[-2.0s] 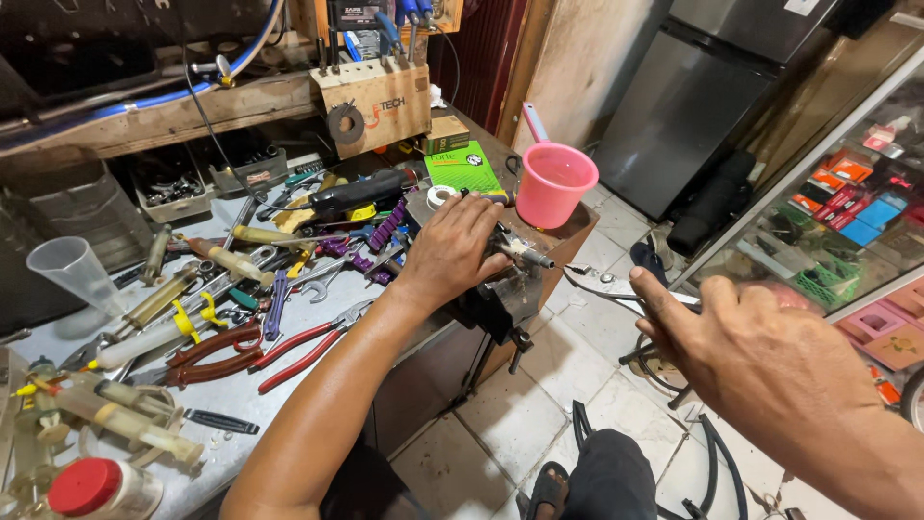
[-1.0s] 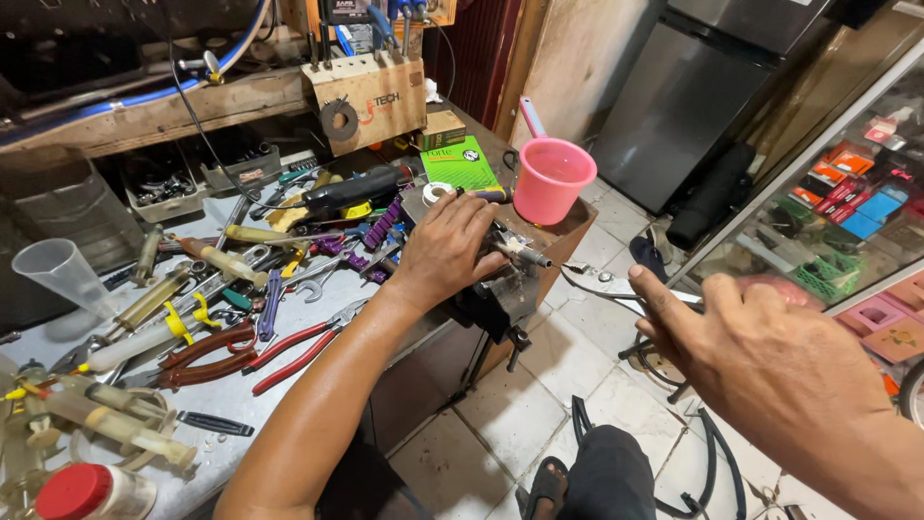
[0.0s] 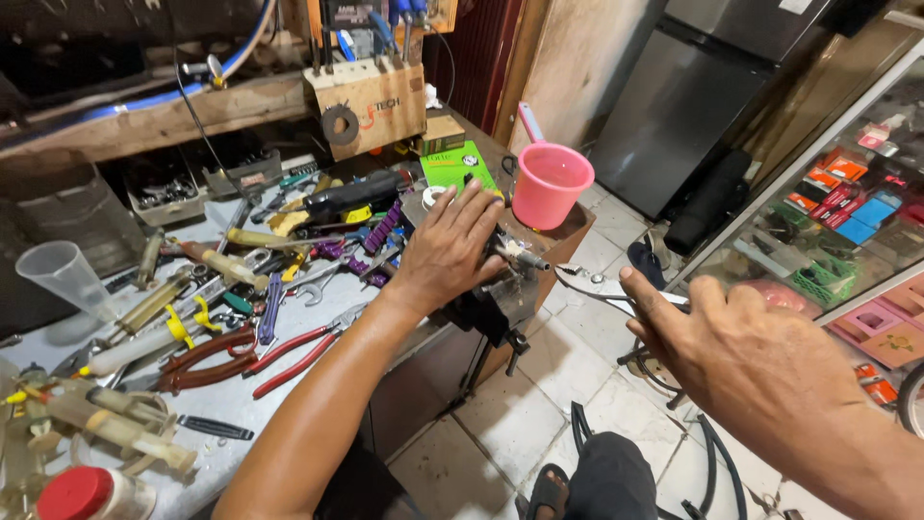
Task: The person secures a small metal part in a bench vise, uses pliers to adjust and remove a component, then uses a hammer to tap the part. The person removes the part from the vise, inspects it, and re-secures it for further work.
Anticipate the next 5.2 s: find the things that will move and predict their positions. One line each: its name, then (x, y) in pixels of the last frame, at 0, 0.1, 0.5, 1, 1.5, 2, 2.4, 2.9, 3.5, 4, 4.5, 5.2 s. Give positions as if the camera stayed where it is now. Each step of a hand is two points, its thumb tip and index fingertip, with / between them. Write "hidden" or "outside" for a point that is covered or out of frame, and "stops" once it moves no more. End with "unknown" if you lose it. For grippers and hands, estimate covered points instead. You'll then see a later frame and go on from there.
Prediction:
right hand: (649, 338)/(633, 270) (655, 342)/(637, 270) (656, 339)/(638, 271) (650, 335)/(637, 268) (651, 342)/(635, 270) (645, 337)/(631, 270) (651, 341)/(635, 270) (656, 336)/(640, 271) (655, 331)/(634, 266) (656, 327)/(651, 275) stops

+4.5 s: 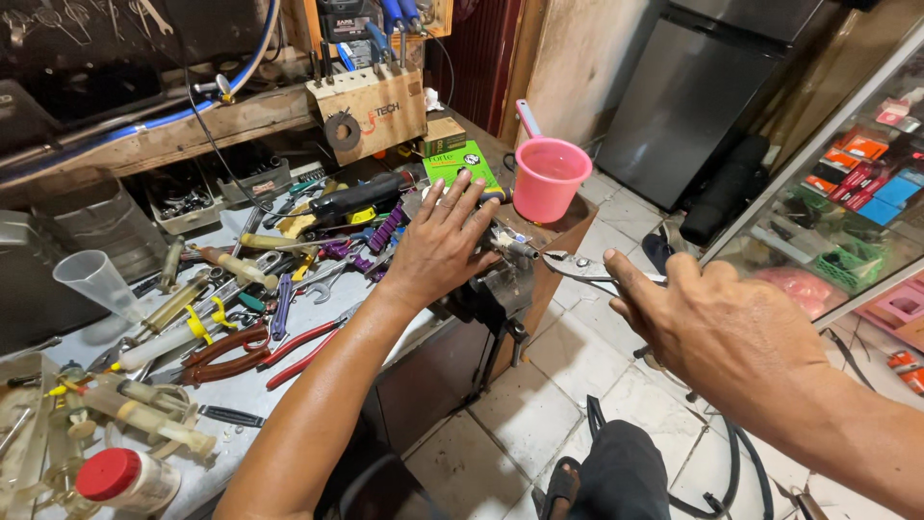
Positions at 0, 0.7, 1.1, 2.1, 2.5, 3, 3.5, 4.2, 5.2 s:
left hand: (498, 254)/(497, 199) (501, 253)/(491, 196) (497, 253)/(491, 198) (495, 249)/(489, 197) (499, 250)/(495, 188) (500, 254)/(490, 195) (499, 251)/(483, 196) (494, 251)/(492, 192) (460, 195)/(441, 174)
right hand: (627, 306)/(625, 258) (631, 310)/(627, 262) (627, 309)/(628, 258) (644, 312)/(605, 256) (639, 314)/(610, 256) stops

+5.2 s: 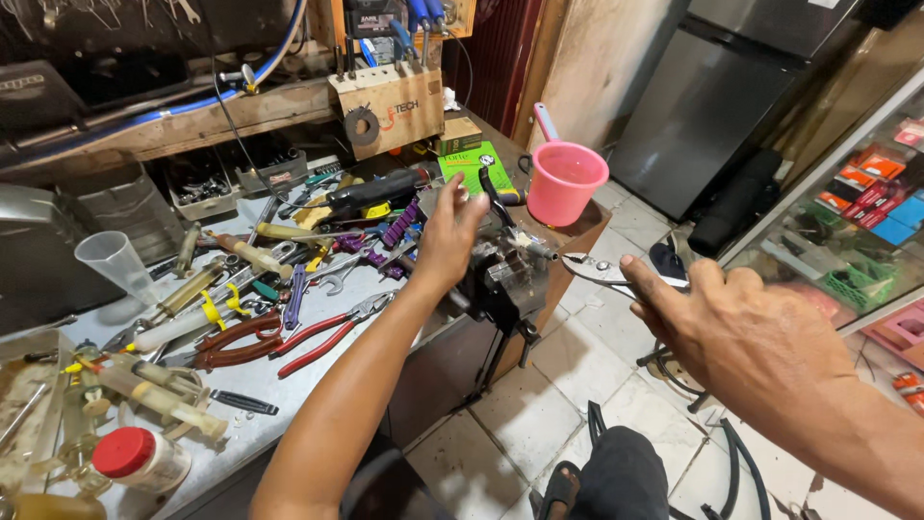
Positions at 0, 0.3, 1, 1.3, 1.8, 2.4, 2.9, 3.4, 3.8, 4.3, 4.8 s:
small metal-handled hammer: (453, 295) (453, 295) (453, 295) (453, 295) (453, 295) (453, 295) (453, 295) (423, 254) (477, 204) (465, 211) (461, 201)
left hand: (481, 194)/(460, 172) (490, 171)/(481, 180) (482, 231)/(499, 189) (476, 225)/(506, 179) (468, 234)/(494, 194) (471, 217)/(503, 179) (446, 230)/(456, 205) (408, 253)/(408, 250) (434, 214)/(483, 183) (418, 230)/(466, 191) (428, 212)/(462, 181)
right hand: (649, 316)/(638, 260) (648, 316)/(639, 261) (662, 322)/(643, 257) (657, 318)/(656, 272) (662, 310)/(648, 256) (656, 317)/(638, 257) (661, 319)/(641, 258) (649, 316)/(649, 270) (649, 312)/(649, 272) (657, 319)/(642, 256) (661, 314)/(652, 260)

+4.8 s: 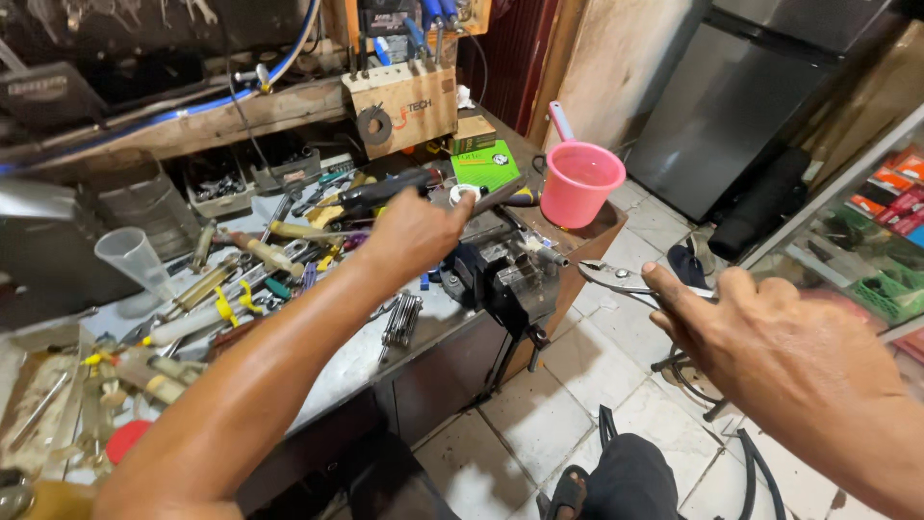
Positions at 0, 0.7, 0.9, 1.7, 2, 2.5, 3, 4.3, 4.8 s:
small metal-handled hammer: (469, 211) (464, 219) (477, 202) (495, 198) (494, 205) (475, 194) (471, 188) (485, 198) (477, 215)
left hand: (437, 220)/(472, 189) (427, 234)/(487, 196) (452, 221)/(489, 185) (488, 223)/(486, 184) (455, 215)/(489, 188) (468, 223)/(478, 171) (457, 209)/(477, 170) (473, 225)/(481, 180) (458, 228)/(481, 195)
right hand: (675, 331)/(666, 274) (680, 336)/(656, 270) (680, 343)/(657, 280) (667, 335)/(673, 285) (726, 352)/(649, 296) (718, 342)/(639, 284) (710, 350)/(641, 283) (671, 339)/(653, 293) (707, 340)/(666, 293)

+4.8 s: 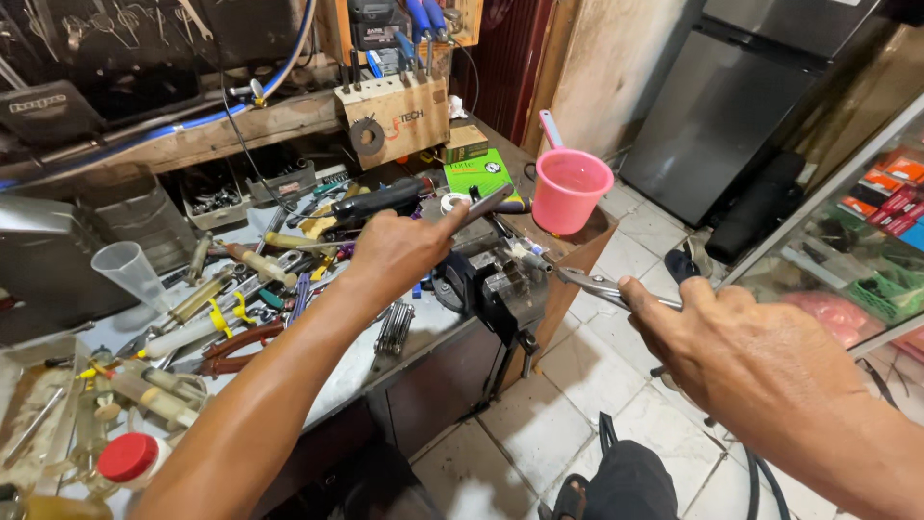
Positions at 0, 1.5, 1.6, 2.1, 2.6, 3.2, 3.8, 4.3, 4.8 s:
silver slip-joint pliers: (614, 292) (599, 291) stops
small metal-handled hammer: (461, 220) (369, 262) stops
left hand: (444, 232)/(467, 200) (539, 285)/(546, 244) (514, 278)/(502, 211) (515, 268)/(507, 200) (509, 260)/(501, 209) (508, 268)/(506, 218) (509, 265)/(507, 213) (507, 267)/(500, 218) (507, 262)/(510, 212)
right hand: (686, 338)/(645, 293) (667, 334)/(622, 285) (668, 331)/(616, 279) (664, 328)/(618, 278) (669, 338)/(626, 283) (661, 337)/(628, 286) (672, 335)/(626, 287) (679, 330)/(628, 282) (681, 331)/(625, 284)

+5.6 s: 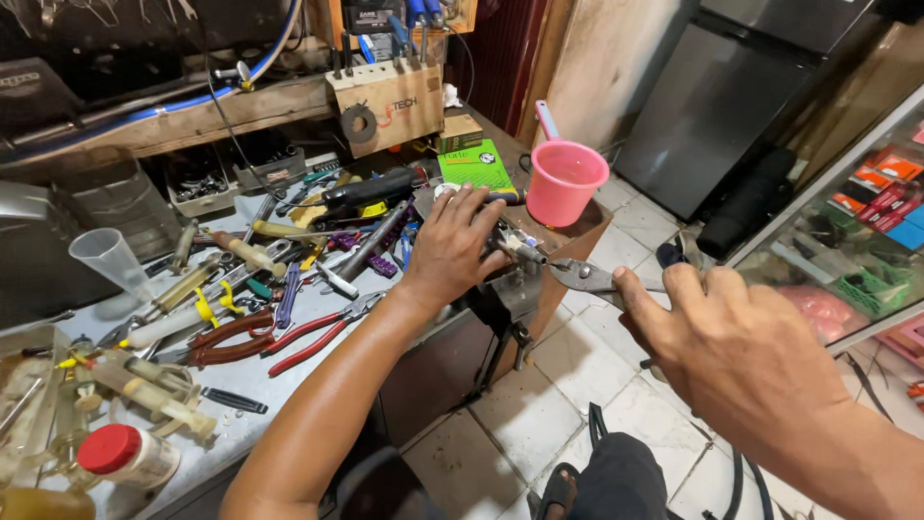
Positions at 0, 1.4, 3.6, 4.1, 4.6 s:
silver slip-joint pliers: (602, 283) (604, 288) hidden hidden (534, 437)
left hand: (507, 257)/(500, 202) (506, 255)/(502, 201) (510, 245)/(508, 194) (511, 244)/(518, 188) (480, 430)/(471, 395)

